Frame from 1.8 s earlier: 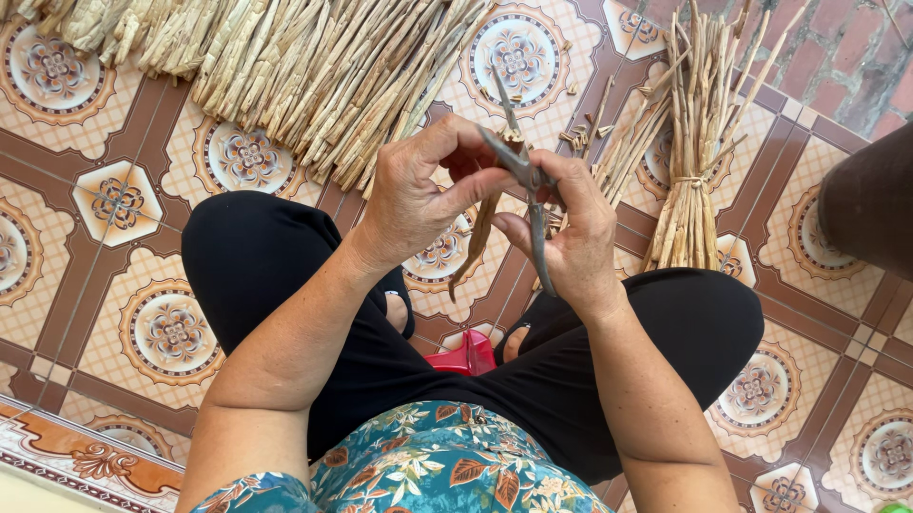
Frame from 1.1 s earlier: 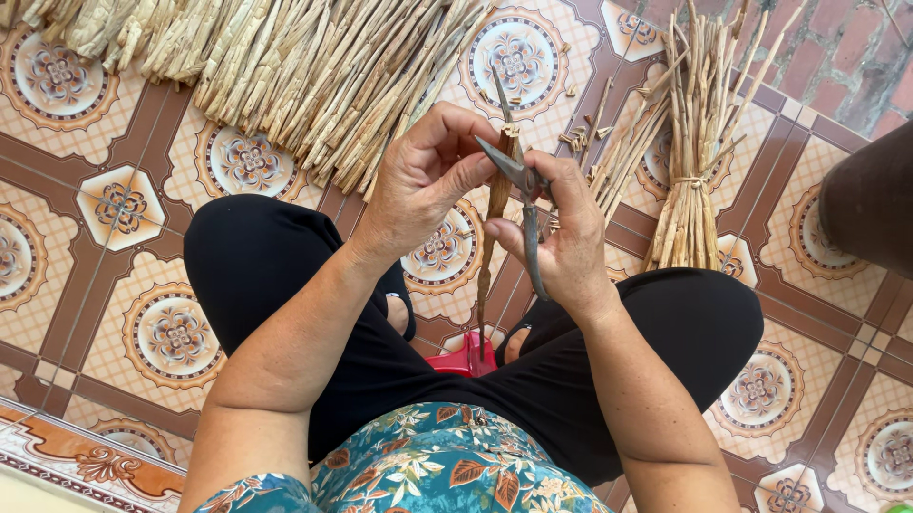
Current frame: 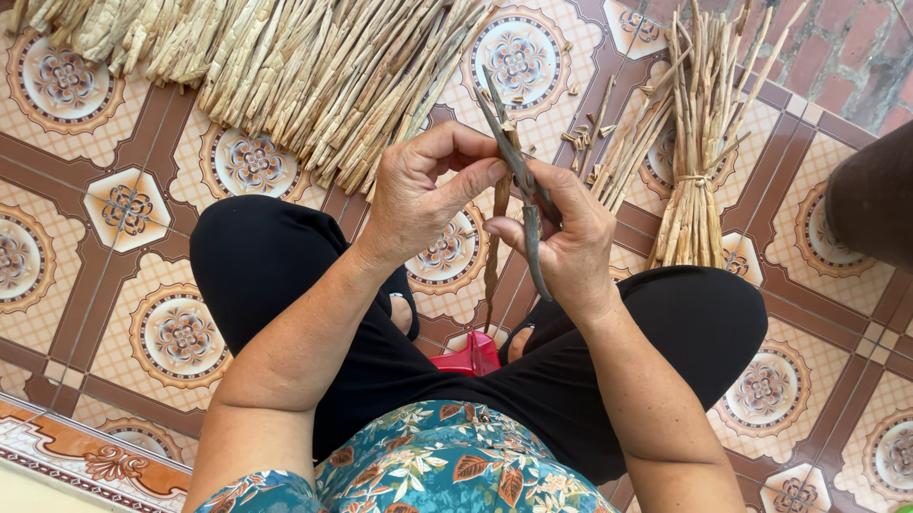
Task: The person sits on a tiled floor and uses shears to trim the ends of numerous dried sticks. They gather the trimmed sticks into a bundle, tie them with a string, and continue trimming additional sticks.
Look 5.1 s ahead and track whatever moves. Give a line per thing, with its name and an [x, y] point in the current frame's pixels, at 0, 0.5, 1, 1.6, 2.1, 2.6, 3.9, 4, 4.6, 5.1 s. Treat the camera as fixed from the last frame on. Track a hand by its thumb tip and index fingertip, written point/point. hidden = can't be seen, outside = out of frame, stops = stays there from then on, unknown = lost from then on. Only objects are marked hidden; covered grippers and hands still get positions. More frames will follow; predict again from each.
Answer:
large metal shears: [524, 182] [607, 162] [822, 132] [772, 119] [762, 118] [761, 121] [543, 186] [541, 187] [535, 192] [608, 153]
dried stick: [498, 221] [483, 187] [600, 205] hidden hidden hidden hidden hidden hidden hidden
dried stick: hidden hidden hidden hidden [445, 104] [507, 84] [516, 172] [515, 172] [509, 190] [409, 135]
left hand: [499, 170]/[500, 158] [499, 149]/[497, 132] [570, 276]/[593, 272] [382, 167]/[371, 159] [410, 195]/[401, 190] [501, 128]/[511, 135] [509, 180]/[507, 168] [508, 181]/[503, 167] [507, 178]/[502, 175] [387, 117]/[385, 111]
right hand: [482, 227]/[520, 165] [566, 175]/[585, 134] [780, 144]/[790, 114] [729, 128]/[741, 106] [723, 125]/[729, 109] [722, 122]/[730, 101] [495, 226]/[542, 159] [494, 233]/[542, 160] [487, 232]/[527, 169] [573, 164]/[582, 139]

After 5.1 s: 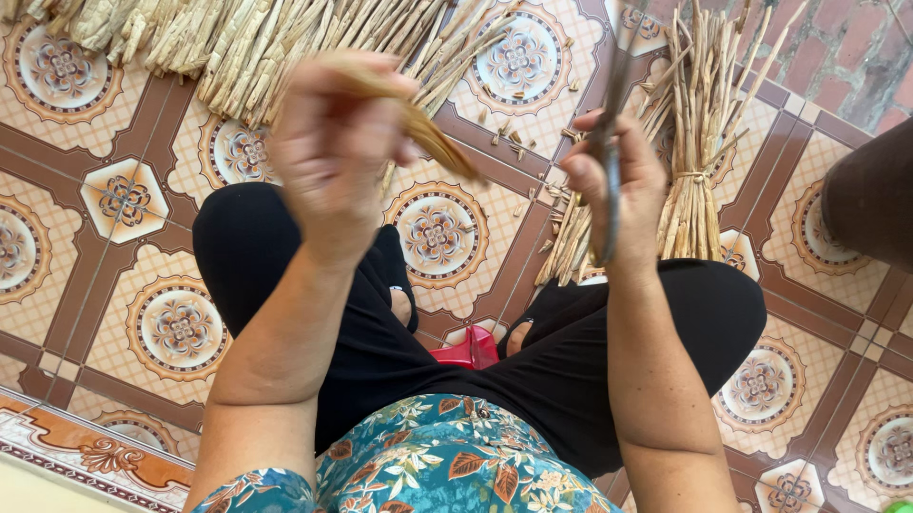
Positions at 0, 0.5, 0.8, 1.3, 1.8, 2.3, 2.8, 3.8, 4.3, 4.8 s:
large metal shears: [605, 140] [806, 130] [883, 151] [831, 125] [798, 105] [798, 89] [642, 137] [585, 149] [583, 154] [601, 161]
dried stick: [407, 117] [592, 127] [604, 180] hidden hidden hidden hidden hidden hidden hidden
dried stick: hidden hidden hidden hidden [414, 98] [503, 53] [572, 103] [557, 177] [561, 176] [544, 93]
left hand: [385, 98]/[383, 91] [585, 220]/[603, 209] [567, 286]/[588, 281] [399, 150]/[395, 136] [372, 159]/[360, 151] [492, 73]/[500, 70] [563, 127]/[571, 105] [564, 132]/[566, 123] [568, 138]/[568, 130] [540, 108]/[541, 95]
right hand: [570, 150]/[580, 126] [783, 144]/[764, 128] [877, 181]/[839, 149] [812, 146]/[785, 136] [772, 124]/[754, 114] [771, 96]/[753, 91] [597, 163]/[612, 121] [530, 195]/[585, 128] [528, 197]/[578, 138] [562, 177]/[573, 141]

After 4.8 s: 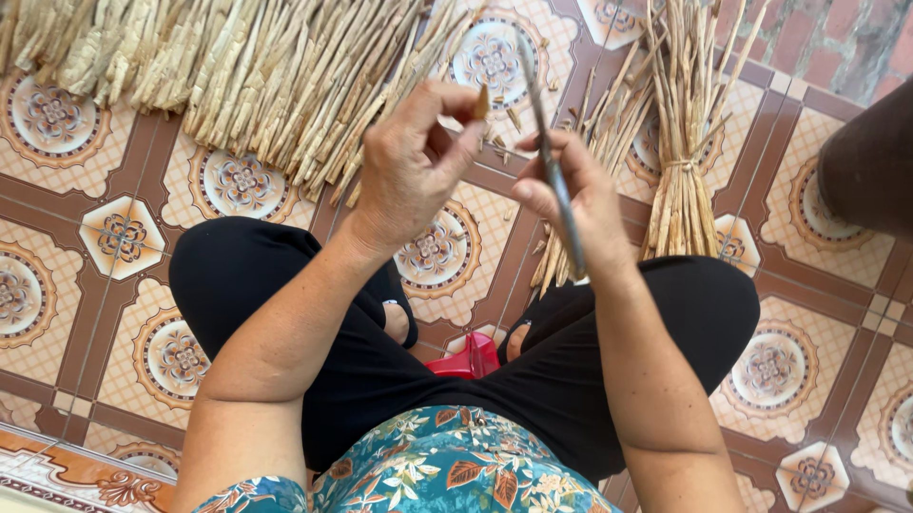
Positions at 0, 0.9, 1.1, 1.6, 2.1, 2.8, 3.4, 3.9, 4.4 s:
large metal shears: [549, 164] [810, 119] [789, 116] [735, 94] [728, 93] [704, 83] [636, 94] [665, 107] [622, 118]
wide dried stick: hidden hidden hidden hidden [410, 116] [404, 88] [488, 65] [588, 135] [576, 143]
left hand: [480, 121]/[478, 109] [480, 214]/[493, 196] [403, 166]/[400, 159] [376, 176]/[369, 168] [380, 163]/[374, 158] [393, 130]/[387, 137] [477, 61]/[489, 47] [553, 157]/[556, 129] [548, 165]/[556, 144]
right hand: [511, 184]/[523, 147] [802, 153]/[765, 130] [778, 145]/[748, 131] [721, 118]/[702, 111] [714, 117]/[697, 110] [688, 96]/[674, 91] [565, 142]/[600, 84] [578, 147]/[622, 97] [560, 170]/[580, 115]

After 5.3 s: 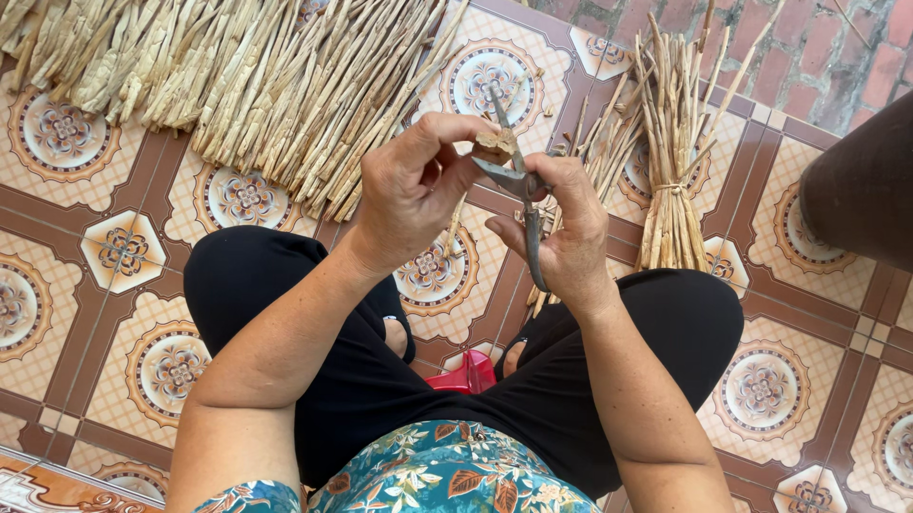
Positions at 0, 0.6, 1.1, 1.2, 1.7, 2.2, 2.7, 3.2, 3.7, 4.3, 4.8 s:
large metal shears: [526, 187] [525, 185] [522, 187] [523, 188] [520, 182] [519, 185] [782, 136] [863, 174] [753, 133] [720, 105] [639, 132]
wide dried stick: [492, 147] [483, 140] [503, 174] [502, 174] [501, 173] [490, 180] [540, 93] [585, 228] hidden hidden hidden
thin dried stick: [456, 221] [456, 221] [456, 221] [456, 221] [456, 221] [456, 221] [456, 221] [456, 221] [496, 144] [485, 104] [476, 134]
left hand: [496, 162]/[488, 139] [496, 162]/[497, 120] [495, 178]/[490, 159] [493, 178]/[492, 158] [491, 165]/[491, 153] [485, 151]/[480, 140] [543, 145]/[551, 141] [552, 309]/[566, 305] [455, 243]/[457, 236] [547, 138]/[546, 124] [498, 90]/[503, 55]
right hand: [482, 223]/[525, 165] [480, 225]/[526, 162] [477, 228]/[523, 164] [480, 227]/[523, 169] [485, 217]/[519, 172] [487, 212]/[510, 175] [756, 141]/[739, 132] [850, 188]/[821, 171] [728, 139]/[716, 136] [689, 114]/[685, 108] [595, 139]/[610, 119]

